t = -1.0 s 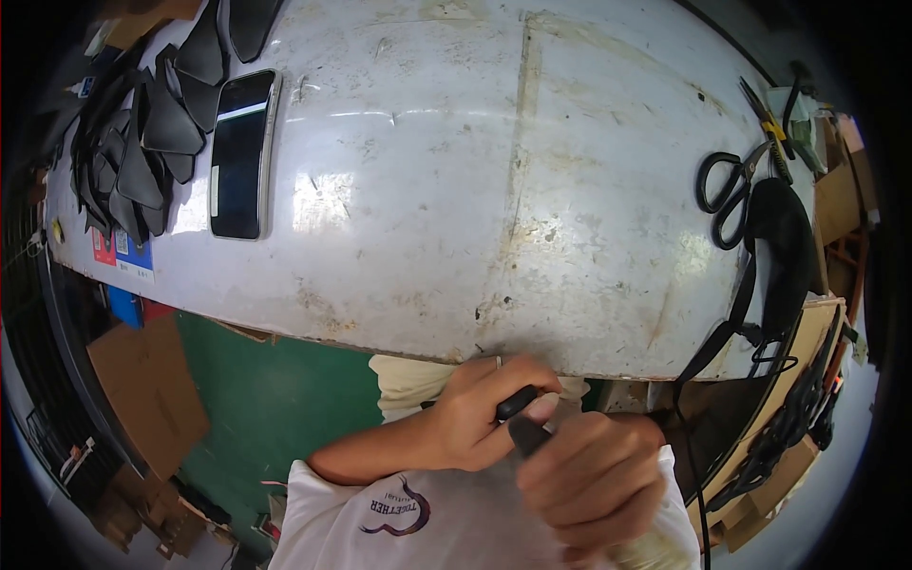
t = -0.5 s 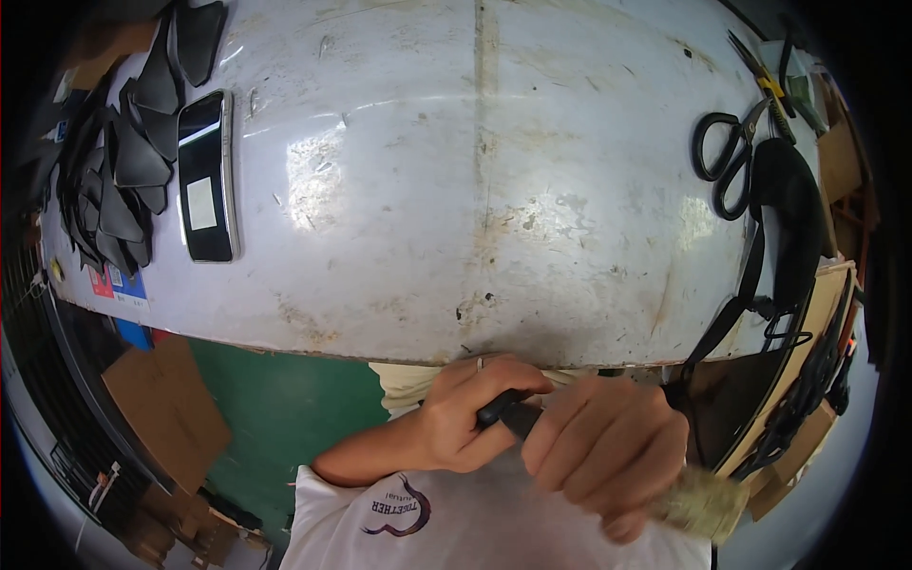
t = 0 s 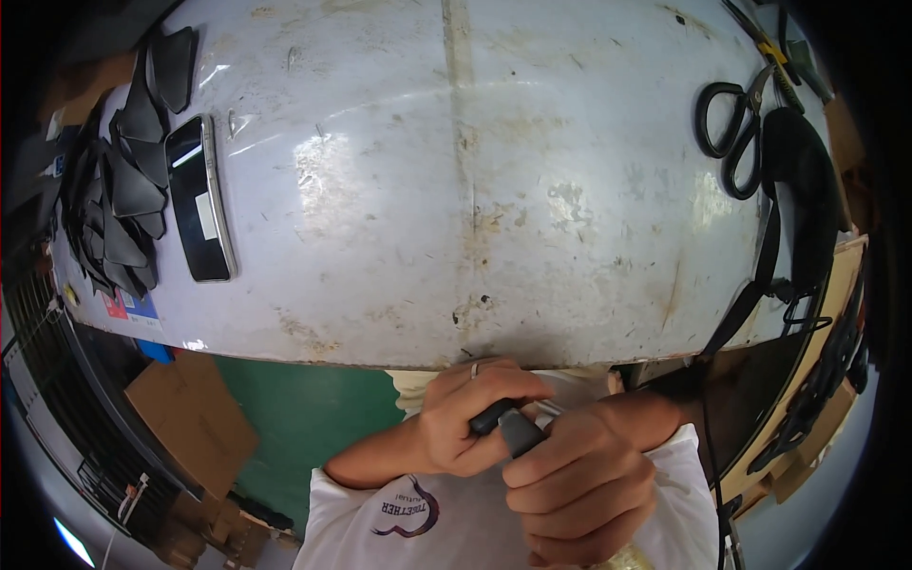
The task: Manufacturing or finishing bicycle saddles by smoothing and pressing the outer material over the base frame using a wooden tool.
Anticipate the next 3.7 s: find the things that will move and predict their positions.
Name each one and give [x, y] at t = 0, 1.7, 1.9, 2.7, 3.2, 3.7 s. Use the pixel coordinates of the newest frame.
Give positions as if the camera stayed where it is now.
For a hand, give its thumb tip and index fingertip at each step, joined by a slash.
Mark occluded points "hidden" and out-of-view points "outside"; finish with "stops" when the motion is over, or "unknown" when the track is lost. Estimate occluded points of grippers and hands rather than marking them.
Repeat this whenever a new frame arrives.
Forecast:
black saddle piece: [490, 416] [478, 452] [447, 455] [444, 361] [427, 403] [608, 344]
tapered wooden pressing tool: [577, 506] [667, 232] [711, 225] stops
left hand: [520, 405]/[540, 386] [307, 433]/[431, 401] [203, 432]/[263, 419] [543, 416]/[400, 273] [420, 445]/[420, 347] [573, 371]/[557, 291]
right hand: [539, 564]/[552, 534] [609, 371]/[658, 297] [546, 418]/[544, 369] [554, 397]/[587, 373] [523, 441]/[547, 395] [683, 358]/[660, 303]

